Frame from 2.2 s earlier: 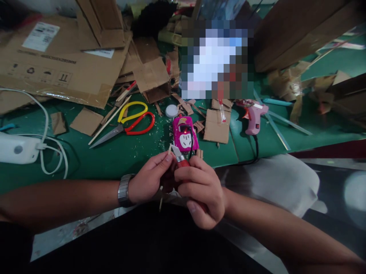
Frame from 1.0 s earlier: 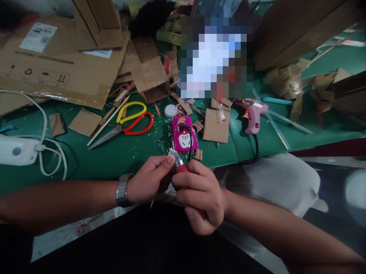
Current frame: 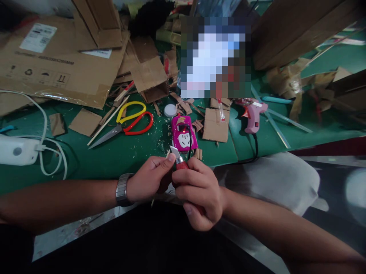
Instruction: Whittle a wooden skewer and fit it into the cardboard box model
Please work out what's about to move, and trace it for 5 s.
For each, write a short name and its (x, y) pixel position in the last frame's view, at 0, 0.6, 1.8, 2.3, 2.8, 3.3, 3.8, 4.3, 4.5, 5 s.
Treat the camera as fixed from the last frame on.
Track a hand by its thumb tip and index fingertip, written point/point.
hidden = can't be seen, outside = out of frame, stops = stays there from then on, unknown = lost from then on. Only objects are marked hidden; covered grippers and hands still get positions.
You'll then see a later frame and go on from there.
left hand: (177, 154)/(168, 176) (172, 152)/(168, 169) (171, 151)/(171, 158) (174, 155)/(168, 171) stops
right hand: (187, 205)/(178, 201) (187, 205)/(177, 201) (185, 211)/(177, 197) (186, 218)/(177, 203) (186, 215)/(178, 204) (180, 208)/(176, 201) (184, 216)/(178, 205) (185, 215)/(181, 207) stops

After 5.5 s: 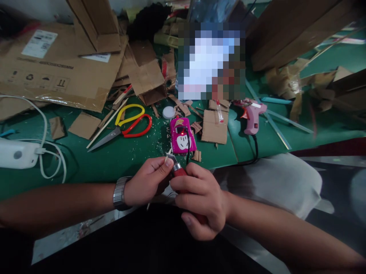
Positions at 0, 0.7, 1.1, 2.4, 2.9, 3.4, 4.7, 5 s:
left hand: (175, 158)/(169, 176) (175, 158)/(168, 176) (172, 157)/(168, 173) (173, 158)/(167, 178) (173, 157)/(168, 176) (176, 163)/(166, 187) (172, 157)/(168, 174) (173, 157)/(168, 174)
right hand: (185, 216)/(180, 210) (176, 208)/(175, 205) (178, 210)/(175, 204) (180, 211)/(176, 204) (181, 214)/(176, 207) (183, 216)/(179, 209) (182, 215)/(177, 207) (183, 213)/(178, 207)

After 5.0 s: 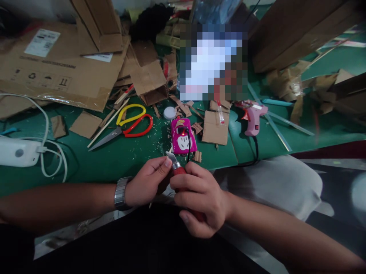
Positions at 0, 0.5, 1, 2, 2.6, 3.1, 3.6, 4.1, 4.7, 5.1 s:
left hand: (174, 157)/(168, 174) (176, 158)/(168, 176) (176, 159)/(167, 178) (175, 158)/(168, 176) (171, 156)/(169, 175) (173, 158)/(167, 179) (174, 164)/(162, 190) (175, 157)/(175, 159) (174, 160)/(180, 161) (173, 157)/(185, 155)

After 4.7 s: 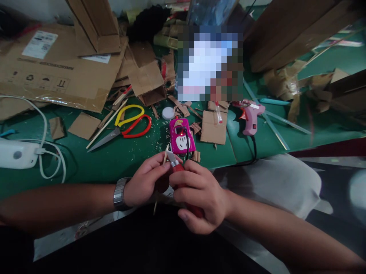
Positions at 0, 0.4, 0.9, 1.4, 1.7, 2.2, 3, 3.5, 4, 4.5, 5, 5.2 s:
red-handled craft knife: (178, 170) (177, 170) (177, 171) (176, 174) (177, 176) (176, 172) (176, 174) (177, 179) (177, 175) stops
wooden skewer: (161, 180) (161, 180) (162, 181) (160, 183) (160, 185) (160, 184) (159, 188) stops
left hand: (172, 160)/(178, 161) (171, 157)/(184, 155) (169, 155)/(181, 151) (170, 157)/(184, 159) (171, 158)/(185, 157) (168, 156)/(183, 157) (166, 157)/(186, 158) (169, 160)/(190, 167) (169, 160)/(186, 162) (167, 159)/(185, 161) stops
right hand: (181, 214)/(176, 204) (180, 215)/(176, 205) (179, 216)/(175, 206) (177, 218)/(176, 209) (178, 220)/(178, 211) (176, 215)/(175, 207) (183, 223)/(178, 211) (180, 224)/(177, 212) (180, 223)/(176, 211) (180, 223)/(176, 211) (177, 219)/(174, 209) (177, 219)/(174, 209)

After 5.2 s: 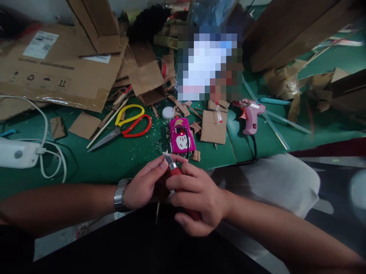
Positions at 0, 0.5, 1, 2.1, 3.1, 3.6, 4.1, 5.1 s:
red-handled craft knife: (176, 173) (176, 173) (174, 174) (176, 173) (177, 179) (174, 180) (175, 182) (174, 178)
left hand: (169, 159)/(183, 159) (170, 160)/(184, 160) (168, 161)/(180, 159) (171, 160)/(182, 160) (169, 165)/(188, 167) (173, 164)/(187, 166) (171, 160)/(191, 171) (176, 165)/(193, 164)
right hand: (177, 217)/(174, 207) (177, 218)/(175, 207) (177, 217)/(174, 208) (176, 216)/(174, 207) (177, 223)/(178, 213) (178, 227)/(178, 215) (179, 227)/(180, 214) (178, 225)/(176, 212)

